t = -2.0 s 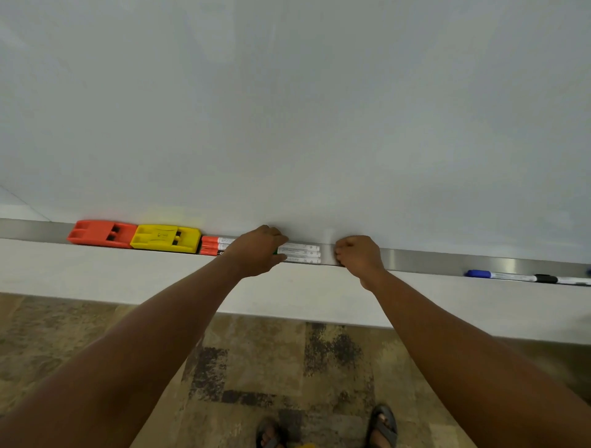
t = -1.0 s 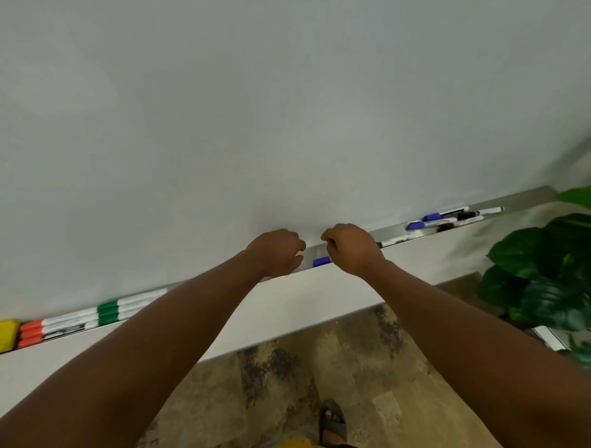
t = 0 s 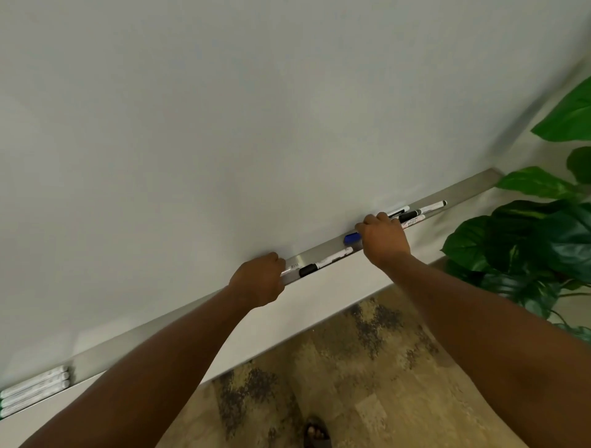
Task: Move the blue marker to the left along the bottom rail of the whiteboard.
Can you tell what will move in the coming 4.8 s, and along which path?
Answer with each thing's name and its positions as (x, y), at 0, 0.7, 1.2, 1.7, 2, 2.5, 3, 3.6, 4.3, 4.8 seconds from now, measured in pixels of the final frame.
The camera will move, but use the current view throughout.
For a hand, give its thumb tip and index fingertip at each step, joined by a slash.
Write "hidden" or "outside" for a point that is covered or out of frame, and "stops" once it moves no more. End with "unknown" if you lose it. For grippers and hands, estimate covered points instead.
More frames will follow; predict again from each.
blue-capped white marker: (285, 272) (346, 227) (387, 217) (389, 218) (378, 219) (297, 250) (181, 302) (90, 365) (57, 362) outside
blue-capped white marker: (395, 213) (395, 213) (397, 214) (396, 213) (390, 214) (305, 247) (189, 302) (92, 374) (55, 393) (55, 393)
blue-capped white marker: (359, 236) (372, 237) (390, 232) (401, 239) (387, 236) (312, 244) (205, 283) (124, 331) (111, 329) (85, 361)
left hand: (281, 276)/(279, 270) (343, 234)/(338, 231) (381, 233)/(373, 227) (375, 231)/(371, 228) (367, 232)/(361, 232) (290, 253)/(291, 252) (175, 310)/(179, 307) (86, 371)/(92, 368) (50, 375)/(65, 354) outside/(5, 378)
right hand: (372, 239)/(362, 232) (387, 240)/(374, 228) (411, 237)/(396, 220) (413, 250)/(406, 230) (399, 245)/(392, 226) (325, 247)/(314, 236) (236, 294)/(200, 275) (156, 330)/(118, 320) (144, 335)/(115, 323) (107, 353)/(90, 353)

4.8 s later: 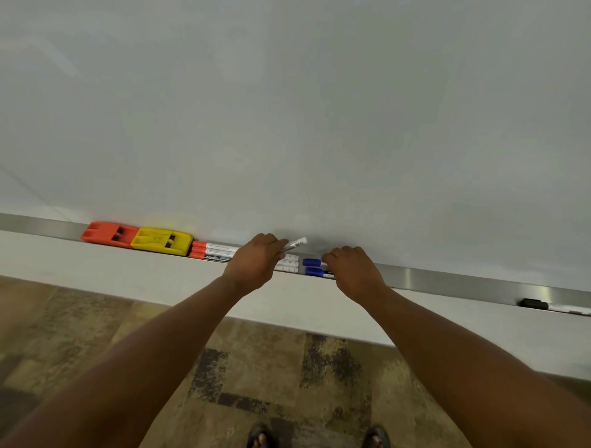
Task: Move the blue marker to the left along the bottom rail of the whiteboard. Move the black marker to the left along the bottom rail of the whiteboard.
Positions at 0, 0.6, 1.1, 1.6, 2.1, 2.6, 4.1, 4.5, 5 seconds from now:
blue-capped white marker: (290, 246) (320, 255) (347, 263) (342, 263) (340, 263) (341, 263) (320, 261) stops
blue-capped white marker: (323, 274) (323, 274) (323, 274) (343, 276) (340, 276) (341, 276) (316, 275) stops
blue-capped white marker: (320, 263) (334, 270) (347, 270) (343, 270) (340, 269) (341, 269) (317, 268) stops
black-capped white marker: (556, 308) (556, 308) (556, 308) (556, 308) (556, 308) (556, 308) (556, 308) (581, 310) (581, 311)
left hand: (281, 253)/(285, 243) (299, 263)/(315, 250) (323, 263)/(340, 256) (328, 264)/(337, 257) (327, 267)/(331, 261) (328, 266)/(334, 261) (561, 296)/(563, 292) (570, 306)/(574, 298) (580, 310)/(567, 304)
right hand: (340, 267)/(325, 260) (362, 274)/(347, 260) (391, 275)/(386, 283) (374, 275)/(365, 278) (367, 270)/(356, 266) (368, 271)/(358, 271) outside outside outside

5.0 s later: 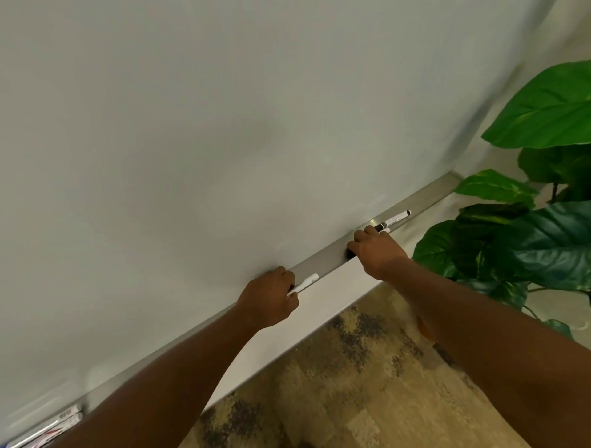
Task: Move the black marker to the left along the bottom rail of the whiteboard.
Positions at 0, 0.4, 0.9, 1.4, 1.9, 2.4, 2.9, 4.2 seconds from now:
black-capped white marker: (302, 285) (309, 285) (296, 287) (277, 301) (220, 329) (167, 370) (148, 383) (126, 398)
black-capped white marker: (356, 249) (368, 234) (380, 237) (356, 239) (294, 268) (221, 307) (183, 335) (157, 361)
black-capped white marker: (391, 222) (391, 222) (382, 232) (356, 235) (290, 267) (214, 308) (173, 337) (171, 348)
left hand: (296, 290)/(289, 288) (304, 289)/(298, 286) (291, 293)/(286, 289) (272, 307)/(268, 303) (199, 341)/(205, 329) (125, 404)/(141, 383) (114, 405)/(121, 386) (58, 430)/(69, 417)
right hand: (365, 252)/(353, 246) (377, 234)/(360, 227) (394, 229)/(381, 229) (366, 234)/(351, 232) (286, 279)/(279, 275) (191, 328)/(187, 324) (143, 361)/(136, 356) (132, 384)/(127, 378)

